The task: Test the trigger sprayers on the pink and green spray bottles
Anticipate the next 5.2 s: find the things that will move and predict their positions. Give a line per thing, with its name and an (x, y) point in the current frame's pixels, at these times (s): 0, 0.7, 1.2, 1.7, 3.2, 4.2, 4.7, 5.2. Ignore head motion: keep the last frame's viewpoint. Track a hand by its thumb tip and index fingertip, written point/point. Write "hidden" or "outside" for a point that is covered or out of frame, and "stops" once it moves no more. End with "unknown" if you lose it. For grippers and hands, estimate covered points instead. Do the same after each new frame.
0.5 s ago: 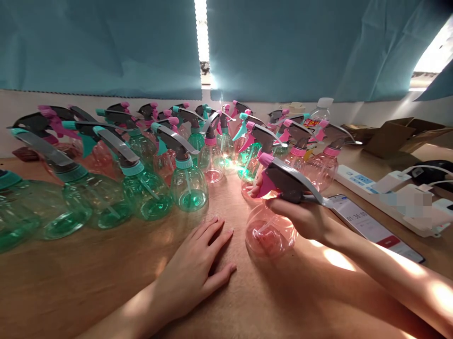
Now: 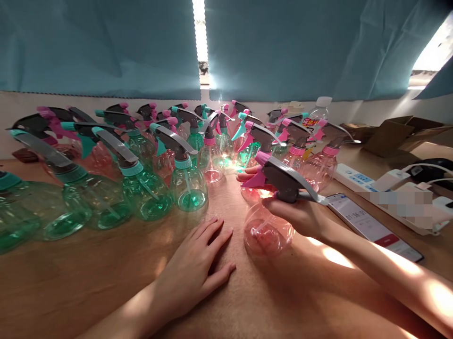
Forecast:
right hand: (263, 203)/(242, 187) (261, 203)/(241, 186) (260, 202)/(241, 174) (261, 202)/(241, 170) unknown

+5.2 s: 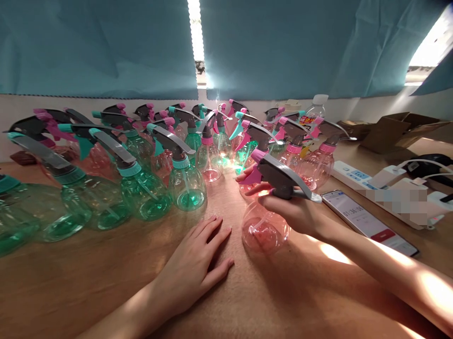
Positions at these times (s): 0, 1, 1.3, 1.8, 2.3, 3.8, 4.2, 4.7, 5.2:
pink spray bottle with grey and pink trigger: (270, 218) (273, 219) (275, 219) (277, 216) (251, 199) (222, 170) stops
pink spray bottle with grey and pink trigger: (260, 153) (260, 153) (260, 153) (260, 153) (260, 153) (260, 153) (265, 163) (303, 206) (316, 289)
left hand: (231, 260)/(232, 230) (231, 260)/(232, 230) (231, 258)/(232, 230) (230, 256)/(231, 229) (221, 266)/(227, 239) (229, 237)/(237, 225) (247, 233)/(255, 224) (261, 244)/(249, 201) (280, 280)/(266, 222)
right hand: (263, 200)/(265, 196) (262, 198)/(248, 179) (255, 196)/(249, 187) (282, 235)/(284, 185) (249, 210)/(257, 190) (273, 164)/(279, 168) (249, 165)/(258, 159) (269, 210)/(271, 193) (253, 251)/(250, 213)

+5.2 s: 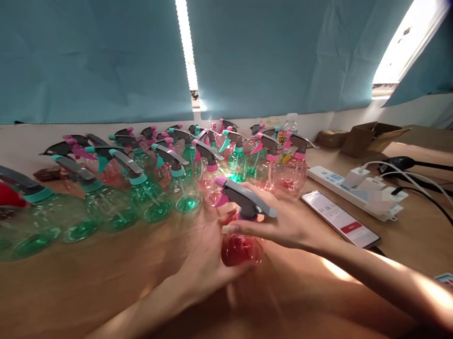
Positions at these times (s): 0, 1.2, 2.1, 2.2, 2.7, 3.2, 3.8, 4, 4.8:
pink spray bottle with grey and pink trigger: (244, 233) (234, 201) stops
left hand: (256, 261)/(245, 217) (227, 262)/(226, 218) (227, 258)/(229, 227) stops
right hand: (226, 229)/(226, 206) (230, 188)/(230, 190) (227, 193)/(222, 173) (226, 193)/(222, 175) (231, 194)/(231, 189) (228, 193)/(220, 179) (228, 188)/(236, 192) (228, 189)/(236, 193) (229, 192)/(228, 186)

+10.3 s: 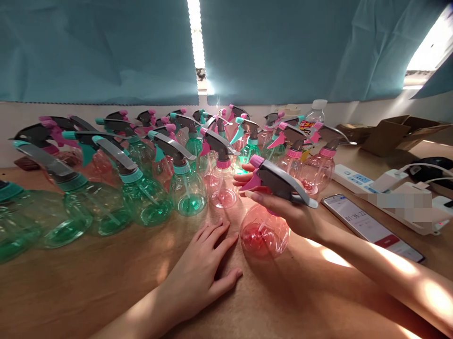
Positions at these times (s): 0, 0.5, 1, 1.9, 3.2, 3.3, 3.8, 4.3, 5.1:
pink spray bottle with grey and pink trigger: (270, 219) (269, 220) (269, 220) (269, 220) (272, 222) (272, 223) (272, 222) (265, 187) (258, 174)
right hand: (250, 195)/(243, 181) (250, 194)/(240, 176) (252, 195)/(244, 181) (250, 194)/(242, 179) (248, 205)/(237, 177) (249, 207)/(239, 177) (260, 230)/(254, 194) (260, 187)/(268, 181) (257, 177)/(263, 160)

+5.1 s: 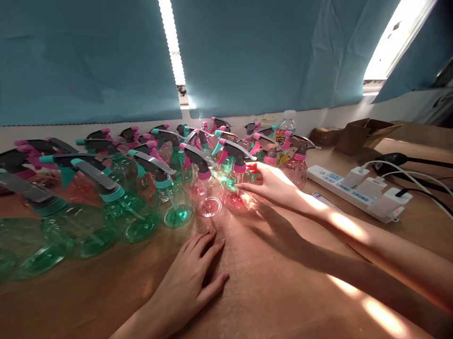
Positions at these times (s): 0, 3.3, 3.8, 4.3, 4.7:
pink spray bottle with grey and pink trigger: (239, 183) (229, 178) stops
pink spray bottle with grey and pink trigger: (270, 163) (230, 240) (224, 241) stops
left hand: (225, 273)/(227, 244) (217, 287)/(214, 243) (216, 283)/(216, 243) stops
right hand: (237, 186)/(243, 169) (218, 207)/(219, 206) (214, 211)/(212, 210) (214, 214)/(212, 212) (216, 211)/(214, 205)

